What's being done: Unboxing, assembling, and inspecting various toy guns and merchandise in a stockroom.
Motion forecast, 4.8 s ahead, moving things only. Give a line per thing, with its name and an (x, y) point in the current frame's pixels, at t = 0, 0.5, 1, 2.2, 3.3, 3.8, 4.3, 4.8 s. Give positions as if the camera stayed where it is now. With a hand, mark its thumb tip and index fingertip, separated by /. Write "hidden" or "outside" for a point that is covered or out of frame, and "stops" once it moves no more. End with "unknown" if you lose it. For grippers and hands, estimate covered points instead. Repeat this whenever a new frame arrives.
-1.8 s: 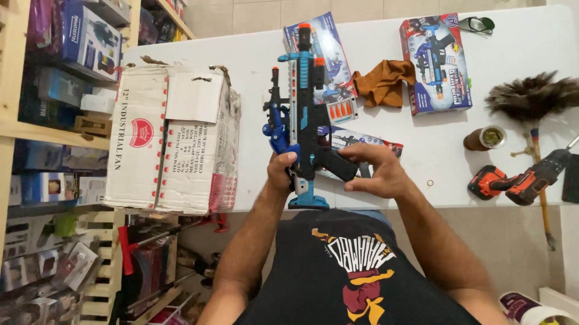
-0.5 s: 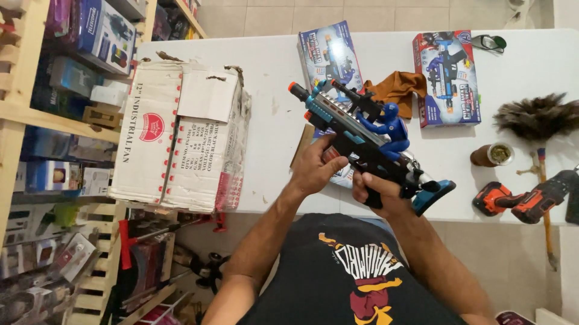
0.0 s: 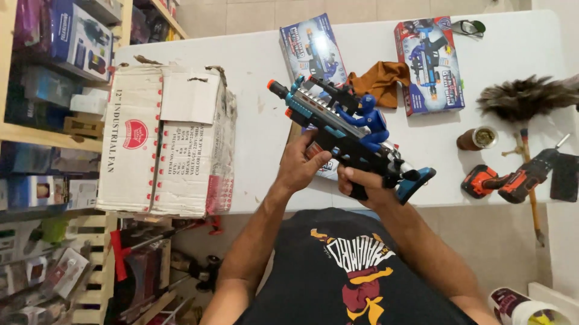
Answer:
black and blue toy gun with figure: (346, 137) (344, 134) (314, 128) (342, 153) (343, 159) stops
left hand: (332, 151)/(324, 133) (329, 148)/(322, 133) (310, 146)/(301, 135) (349, 163)/(340, 156) (342, 170)/(337, 160) (330, 184)/(326, 176) (394, 186)/(394, 185) (431, 191)/(435, 190)
right hand: (343, 170)/(339, 161) (353, 172)/(343, 152) (417, 147)/(413, 138) (417, 189)/(417, 185) (406, 179)/(407, 174) (421, 155)/(425, 154) (395, 192)/(395, 182) (451, 190)/(449, 188)

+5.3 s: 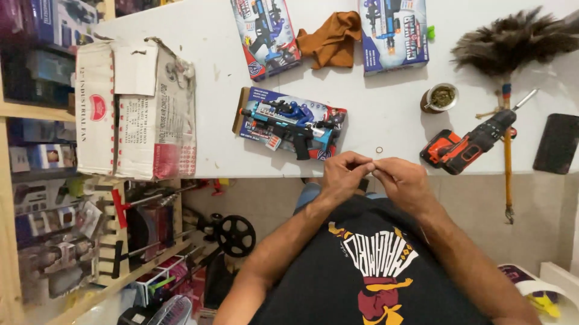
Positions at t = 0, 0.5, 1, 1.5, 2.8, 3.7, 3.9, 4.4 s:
black and blue toy gun with figure: (291, 125) (291, 125) (291, 125) (291, 125) (331, 101) (434, 96) (424, 87) (381, 69)
open toy gun box: (291, 123) (291, 123) (291, 123) (291, 123) (281, 116) (270, 101) (278, 111) (285, 114)
left hand: (372, 164)/(371, 158) (388, 176)/(386, 156) (326, 158)/(322, 144) (289, 144)/(274, 133) (248, 131)/(242, 126) (251, 124)/(249, 127) (248, 129)/(245, 132) (237, 142)/(244, 129)
right hand: (371, 170)/(370, 166) (385, 177)/(390, 179) (395, 141)/(398, 130) (400, 133)/(413, 129) (312, 85)/(316, 76) (434, 90)/(417, 74) (427, 72)/(419, 48) (370, 58)/(359, 31)

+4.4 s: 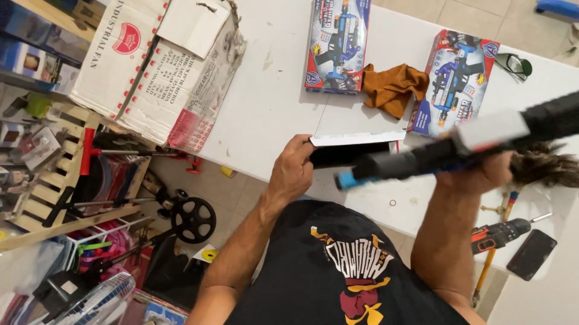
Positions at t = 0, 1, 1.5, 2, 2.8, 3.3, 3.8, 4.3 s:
black and blue toy gun with figure: (461, 150) (474, 178) (481, 113) (468, 137) (349, 146) (342, 162) stops
open toy gun box: (355, 149) (369, 141) (371, 155) (364, 173) (350, 174) (350, 182) stops
left hand: (302, 158)/(315, 149) (338, 151)/(326, 143) (334, 177)/(349, 134) (337, 182)/(345, 146) (329, 161)/(328, 148) (318, 166)/(325, 155) (333, 174)/(330, 160) (319, 180)/(321, 160)
right hand: (495, 152)/(497, 125) (496, 181)/(486, 157) (502, 130)/(502, 104) (479, 148)/(498, 135) (407, 183)/(410, 165) (394, 193)/(410, 194) (388, 202)/(400, 191) (380, 193)/(394, 187)

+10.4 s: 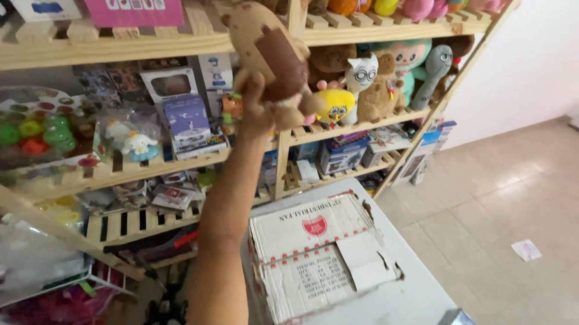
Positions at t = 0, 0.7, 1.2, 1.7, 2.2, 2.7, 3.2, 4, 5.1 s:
tan capybara toy: (270, 59) outside outside outside outside outside outside outside outside
brown battery cover: (274, 50) outside outside hidden hidden hidden outside stops
left hand: (274, 69)/(286, 36) outside outside outside outside outside outside outside outside/(310, 323)
right hand: (494, 317)/(499, 311) outside outside outside outside outside outside outside outside

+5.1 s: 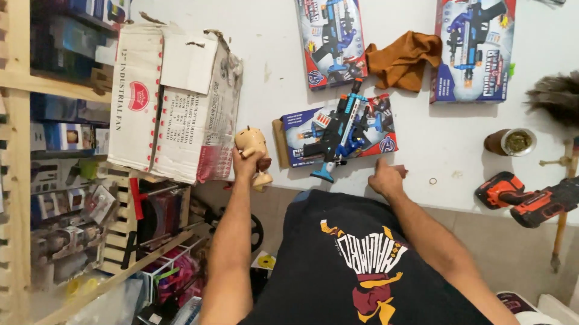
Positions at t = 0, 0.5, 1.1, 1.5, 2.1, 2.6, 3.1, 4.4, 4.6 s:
black and blue toy gun with figure: (344, 129) (344, 129) (337, 131) (315, 101) (307, 97) (299, 90) (278, 88) stops
tan capybara toy: (253, 153) (254, 136) (242, 132) stops
black battery cover: hidden hidden hidden hidden hidden (302, 141) (332, 148) hidden hidden
left hand: (265, 152)/(238, 143) (249, 134)/(249, 136) (315, 159)/(318, 122) (297, 131)/(303, 128) (286, 125)/(304, 123) (287, 123)/(299, 113) (263, 117)/(269, 110) (250, 124)/(264, 117) (247, 126)/(262, 117)
right hand: (373, 176)/(379, 168) (335, 168)/(342, 172) (316, 165)/(326, 174) (327, 161)/(325, 163) (293, 139)/(298, 152) (299, 143)/(306, 148) (346, 148)/(356, 148) (275, 163)/(278, 130) (280, 164)/(289, 147)

